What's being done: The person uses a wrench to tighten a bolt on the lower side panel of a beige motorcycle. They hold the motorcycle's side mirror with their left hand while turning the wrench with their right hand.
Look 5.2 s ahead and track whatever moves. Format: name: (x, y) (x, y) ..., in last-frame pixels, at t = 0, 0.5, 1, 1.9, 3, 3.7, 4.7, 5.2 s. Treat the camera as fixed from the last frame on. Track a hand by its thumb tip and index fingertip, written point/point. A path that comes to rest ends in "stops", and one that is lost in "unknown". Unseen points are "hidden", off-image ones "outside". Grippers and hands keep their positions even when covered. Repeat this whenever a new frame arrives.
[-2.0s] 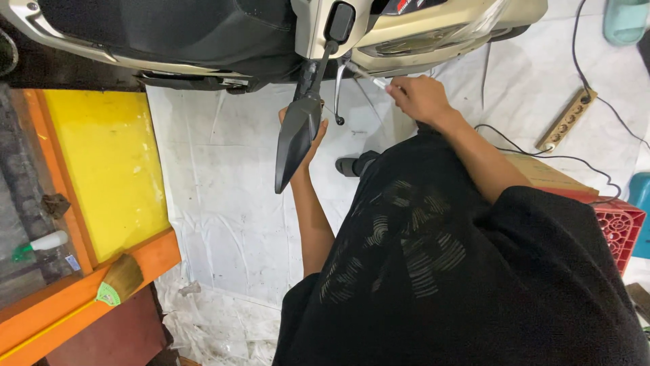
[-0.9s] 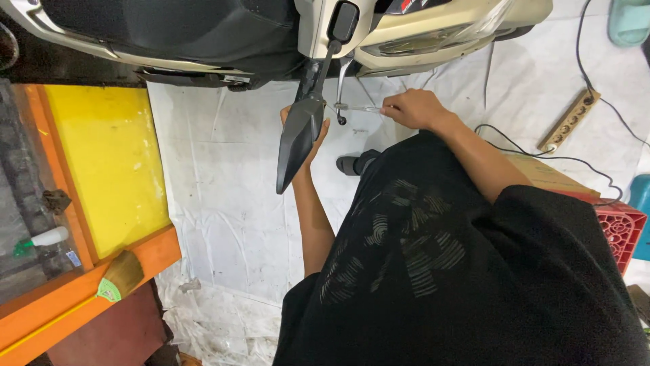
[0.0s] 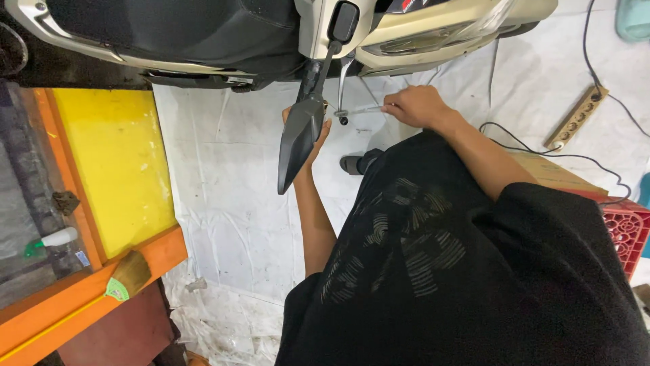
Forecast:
clear-handled toothbrush: (368, 110) (368, 105) (377, 87) (376, 96) (370, 103) (370, 83) (370, 92) (374, 98)
right hand: (387, 106)/(389, 107) (390, 103)/(390, 104) (390, 98)/(392, 99) (389, 101)/(393, 102) (383, 100)/(391, 106) (386, 93)/(392, 97) stops

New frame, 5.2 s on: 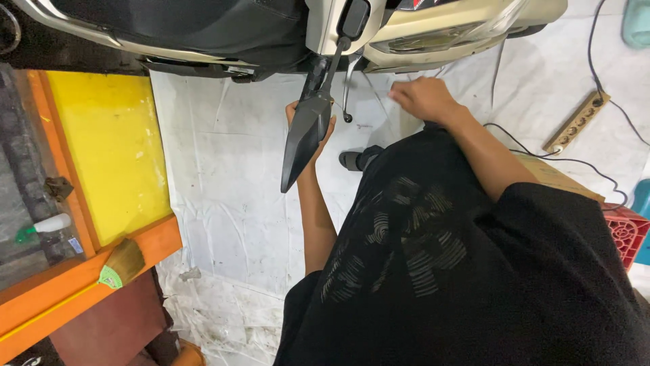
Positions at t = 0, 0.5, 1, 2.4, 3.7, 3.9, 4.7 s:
clear-handled toothbrush: (379, 91) (372, 102) (370, 106) (375, 98) (373, 106) (383, 77) (385, 82)
right hand: (393, 90)/(401, 94) (392, 98)/(398, 102) (389, 105)/(394, 107) (391, 99)/(394, 102) (391, 104)/(397, 107) (395, 83)/(399, 91) (395, 91)/(402, 95)

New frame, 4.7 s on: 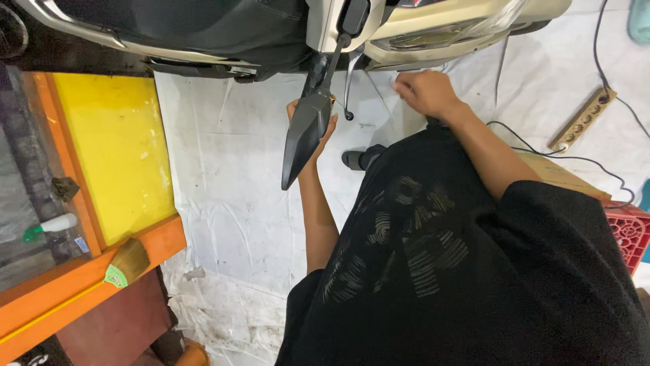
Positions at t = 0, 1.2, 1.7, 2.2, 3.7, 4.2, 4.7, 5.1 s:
clear-handled toothbrush: (384, 81) (365, 107) (377, 91) (379, 86) (385, 99) (379, 116) (383, 100) (370, 110)
small clear spray bottle with gold top: hidden (328, 107) (331, 106) (331, 107) (331, 113) (338, 107) (340, 105) (342, 103)
left hand: (339, 116)/(316, 105) (341, 116)/(305, 101) (342, 115)/(306, 101) (342, 114)/(307, 101) (347, 109)/(323, 103) (347, 107)/(312, 99) (319, 100)/(311, 99) (315, 96)/(309, 94)
right hand: (394, 91)/(401, 94) (383, 106)/(391, 111) (386, 97)/(393, 103) (386, 93)/(395, 100) (397, 96)/(404, 102) (395, 108)/(404, 110) (393, 100)/(401, 100) (384, 108)/(385, 108)

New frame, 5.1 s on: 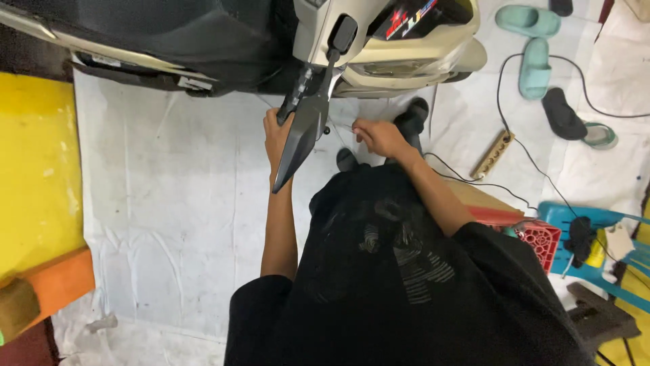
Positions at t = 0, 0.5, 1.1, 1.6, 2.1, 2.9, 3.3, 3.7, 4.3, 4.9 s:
clear-handled toothbrush: (344, 126) (347, 117) (348, 102) (343, 105) (346, 120) (365, 112) (363, 101) (363, 102) (361, 115) (362, 117)
small clear spray bottle with gold top: (321, 116) (324, 113) (315, 124) (314, 120) (314, 119) (325, 119) (325, 133) (325, 147) (343, 155) (347, 152)
left hand: (296, 105)/(287, 102) (316, 113)/(295, 98) (321, 133)/(305, 109) (323, 127)/(302, 105) (323, 127)/(301, 105) (319, 134)/(301, 107) (312, 136)/(297, 107) (325, 149)/(291, 110) (342, 160)/(338, 153) (348, 162)/(341, 160)
right hand: (358, 126)/(358, 126) (356, 123)/(352, 125) (354, 107)/(350, 111) (357, 107)/(353, 110) (358, 116)/(354, 117) (378, 116)/(374, 117) (379, 115)/(377, 114) (379, 116)/(375, 116) (374, 121)/(371, 119) (372, 127)/(369, 127)

